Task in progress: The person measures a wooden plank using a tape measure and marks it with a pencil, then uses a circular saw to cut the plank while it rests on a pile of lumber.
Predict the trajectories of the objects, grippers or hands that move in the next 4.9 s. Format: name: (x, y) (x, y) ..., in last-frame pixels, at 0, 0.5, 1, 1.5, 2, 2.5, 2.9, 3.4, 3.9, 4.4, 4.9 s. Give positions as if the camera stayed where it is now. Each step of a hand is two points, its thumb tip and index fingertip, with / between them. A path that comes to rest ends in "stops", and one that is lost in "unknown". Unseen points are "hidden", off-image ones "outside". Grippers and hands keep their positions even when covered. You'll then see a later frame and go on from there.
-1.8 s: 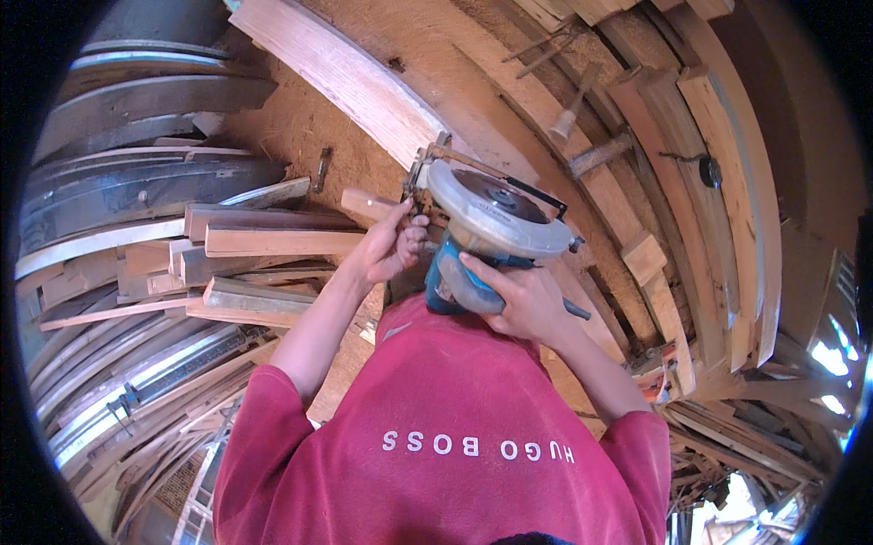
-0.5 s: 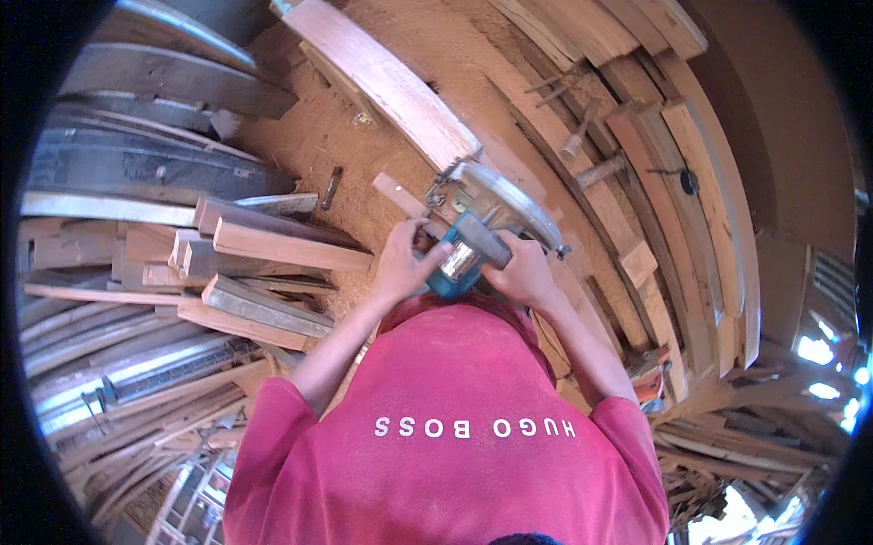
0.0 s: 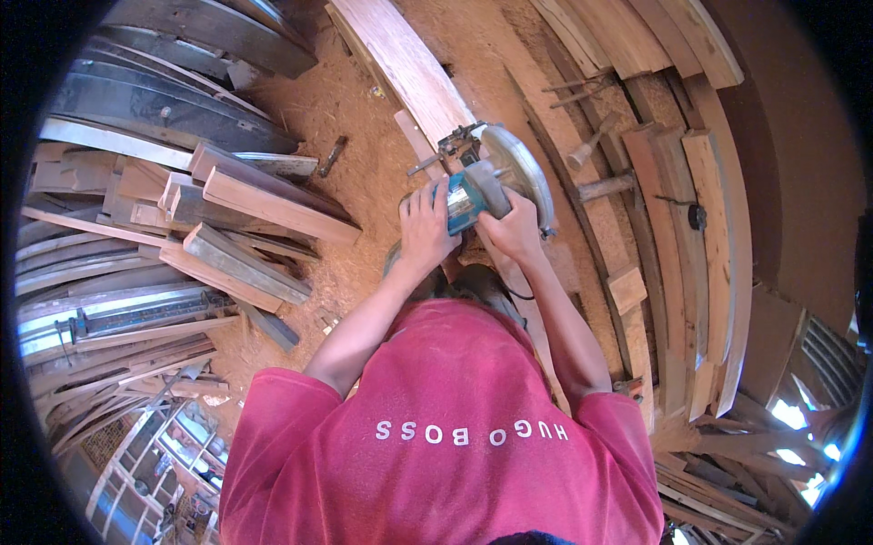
teal and silver circular saw: (488, 184) (492, 183) (489, 178) (486, 175) (482, 168) (477, 160) (473, 152) (469, 143) (463, 130) (457, 119) (446, 107)
left hand: (457, 235)/(443, 178) (454, 229)/(448, 176) (450, 222)/(446, 173) (447, 221)/(444, 170) (448, 213)/(440, 163) (440, 205)/(435, 156) (438, 202)/(429, 148) (432, 188)/(425, 139) (431, 184)/(419, 128) (422, 172)/(412, 116) (416, 162)/(404, 106)
right hand: (482, 212)/(489, 194) (483, 212)/(491, 193) (481, 208)/(491, 188) (479, 204)/(488, 188) (478, 195)/(484, 182) (472, 187)/(479, 170) (463, 178)/(473, 161) (454, 168)/(467, 154) (447, 151)/(459, 141) (442, 138)/(452, 129) (432, 127)/(442, 117)

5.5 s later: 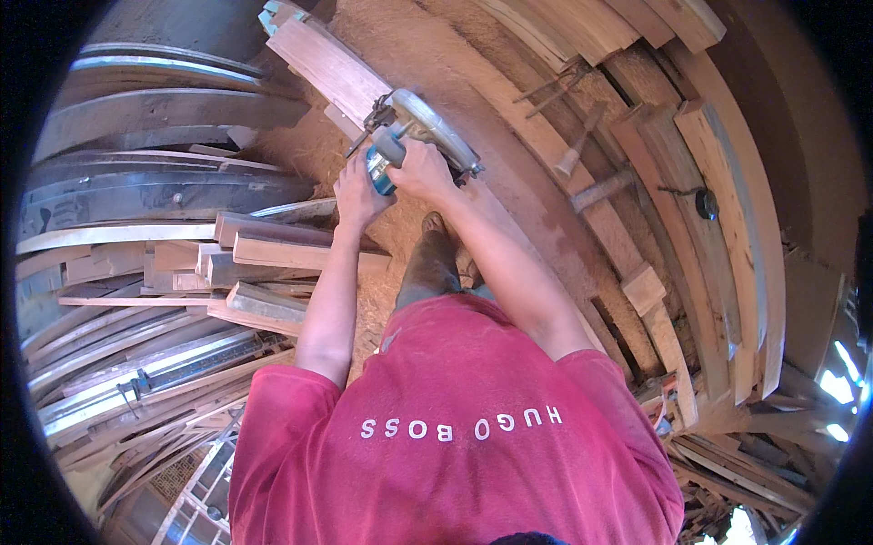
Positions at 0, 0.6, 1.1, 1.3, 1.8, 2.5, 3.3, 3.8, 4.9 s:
teal and silver circular saw: (404, 140) (396, 131) (390, 126) (386, 123) (377, 116) (368, 106) (356, 95) (349, 90) (337, 78)
left hand: (390, 196)/(364, 149) (381, 186)/(355, 139) (374, 181)/(348, 134) (371, 179)/(347, 131) (363, 171)/(340, 125) (353, 161)/(330, 116) (344, 152)/(321, 107) (340, 145)/(316, 104) (326, 131)/(304, 94)
right hand: (388, 166)/(399, 154) (378, 158)/(389, 147) (372, 151)/(381, 140) (368, 149)/(377, 137) (357, 141)/(370, 132) (345, 127)/(358, 118) (334, 118)/(347, 109) (327, 112)/(340, 103) (314, 98)/(326, 91)

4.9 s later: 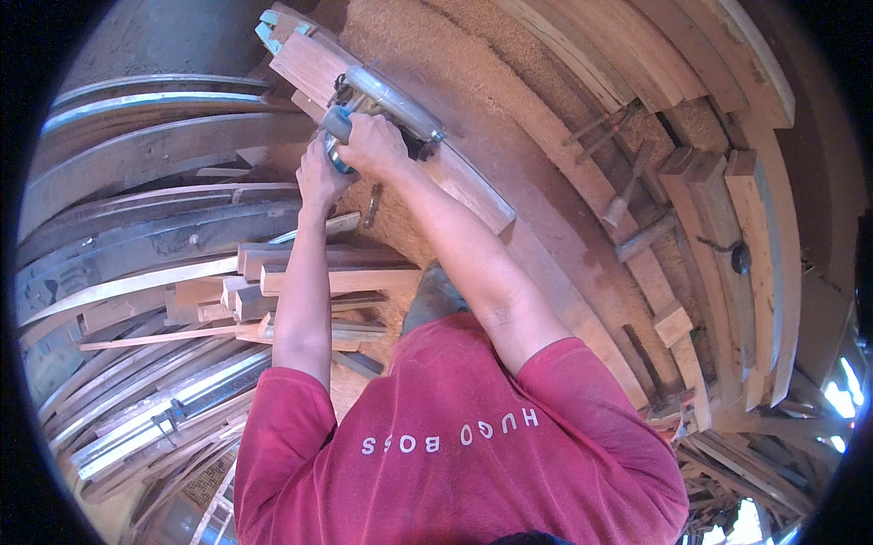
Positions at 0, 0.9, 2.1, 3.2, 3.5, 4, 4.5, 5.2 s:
teal and silver circular saw: (363, 113) (345, 103) (334, 95) (324, 76) (320, 73) (314, 69) (305, 71) (305, 67)
left hand: (356, 171)/(325, 130) (340, 164)/(310, 123) (334, 144)/(303, 106) (324, 127)/(294, 96) (322, 124)/(291, 93) (314, 123)/(284, 88) (305, 122)/(277, 87) (291, 119)/(271, 96)
right hand: (341, 145)/(353, 132) (325, 134)/(337, 123) (317, 109)/(331, 95) (302, 91)/(319, 83) (297, 89)/(314, 79) (295, 87)/(310, 75) (285, 90)/(298, 77) (271, 90)/(284, 83)

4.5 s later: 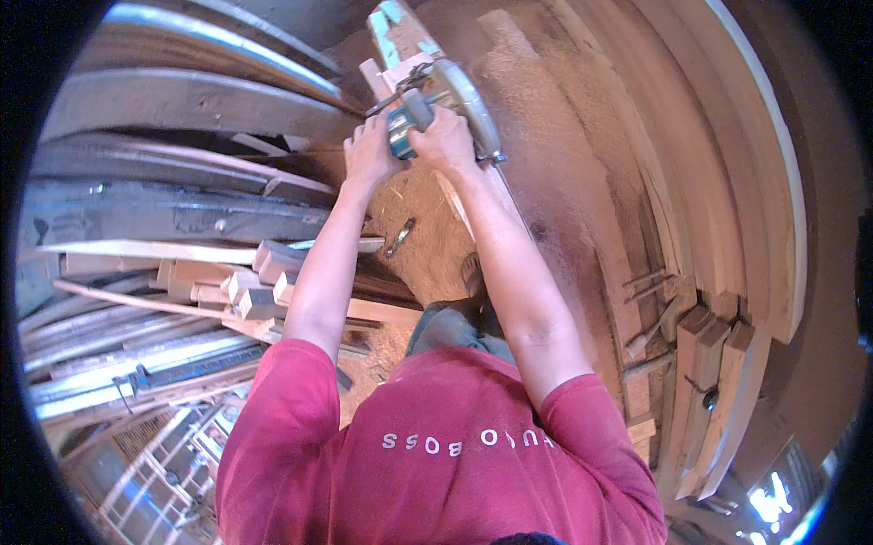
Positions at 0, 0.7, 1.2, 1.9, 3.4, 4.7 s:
teal and silver circular saw: (432, 112) (427, 102) (421, 93) (417, 80) (409, 65) (451, 457)
wooden plank with one pink and one gray face: (461, 202) (461, 202) (461, 202) (461, 202) (461, 202) (471, 230)
left hand: (405, 164)/(390, 109) (386, 149)/(373, 111) (382, 141)/(368, 104) (377, 132)/(358, 92) (372, 107)/(358, 69) (485, 347)/(546, 339)
right hand: (409, 127)/(424, 117) (395, 120)/(406, 116) (385, 109)/(397, 108) (379, 93)/(392, 95) (386, 108)/(395, 93) (447, 460)/(444, 463)

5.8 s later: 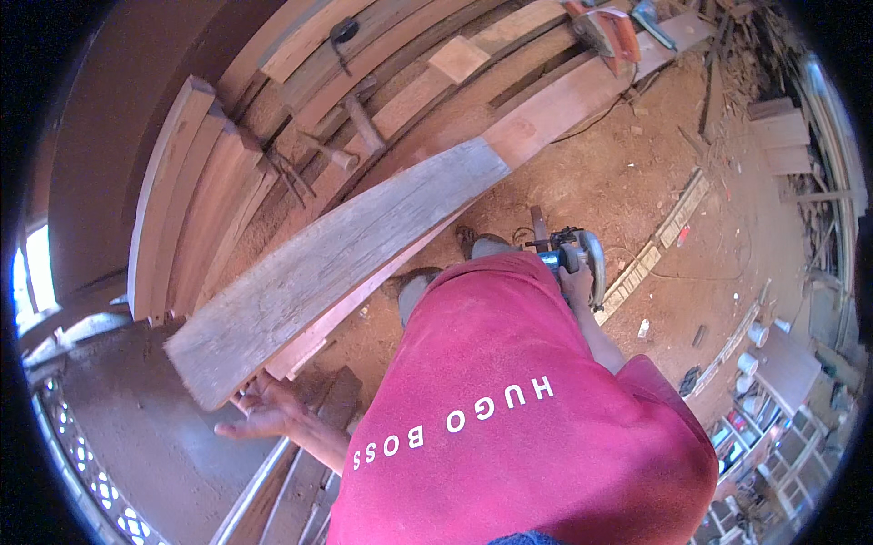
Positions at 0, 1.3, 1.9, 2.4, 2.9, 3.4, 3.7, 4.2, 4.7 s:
teal and silver circular saw: (569, 260) (591, 247) (595, 258) (584, 244) (403, 241) (405, 242) (403, 242) (399, 246) (398, 247)
wooden plank with one pink and one gray face: (334, 259) (326, 307) (296, 349) (292, 352) (294, 363) stops
left hand: (217, 425)/(215, 375) (393, 281)/(361, 243) (347, 331)/(315, 297) (377, 328)/(343, 312) (390, 317)/(394, 313) (395, 275)/(397, 306) stops
right hand: (558, 266)/(571, 260) (577, 256)/(591, 244) (601, 267)/(617, 261) (600, 272)/(600, 261) (441, 242)/(414, 230) (425, 252)/(401, 245) stops

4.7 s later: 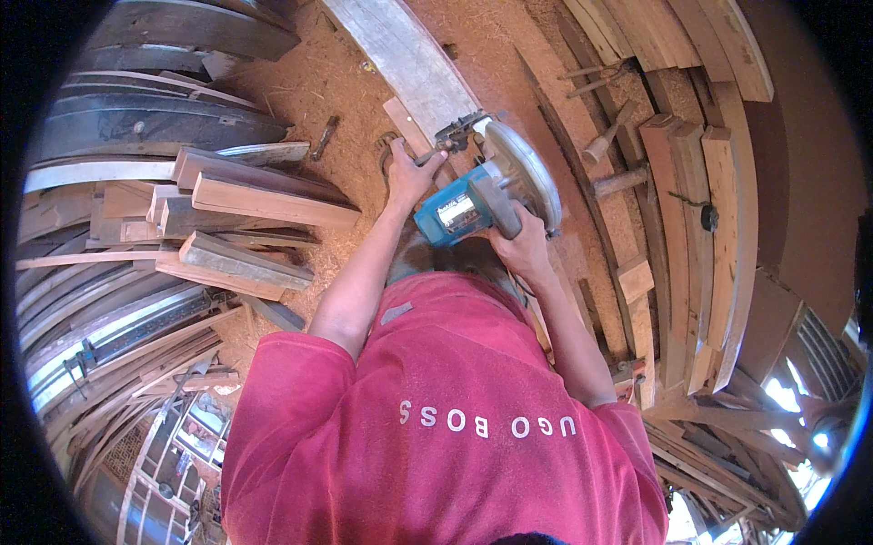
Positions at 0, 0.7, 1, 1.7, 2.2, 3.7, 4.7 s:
teal and silver circular saw: (490, 187) (483, 177) (478, 168) (466, 150) (457, 136) (422, 86) (402, 63)
left hand: (443, 155)/(404, 142) (437, 144)/(396, 132) (430, 134)/(392, 125) (419, 119)/(380, 110) (411, 107)/(373, 101) (380, 69)/(343, 66) (362, 47)/(329, 48)
right hand: (490, 229)/(497, 208) (487, 213)/(491, 196) (476, 204)/(485, 184) (464, 183)/(472, 165) (453, 164)/(463, 148) (408, 106)/(424, 90) (387, 73)/(399, 62)

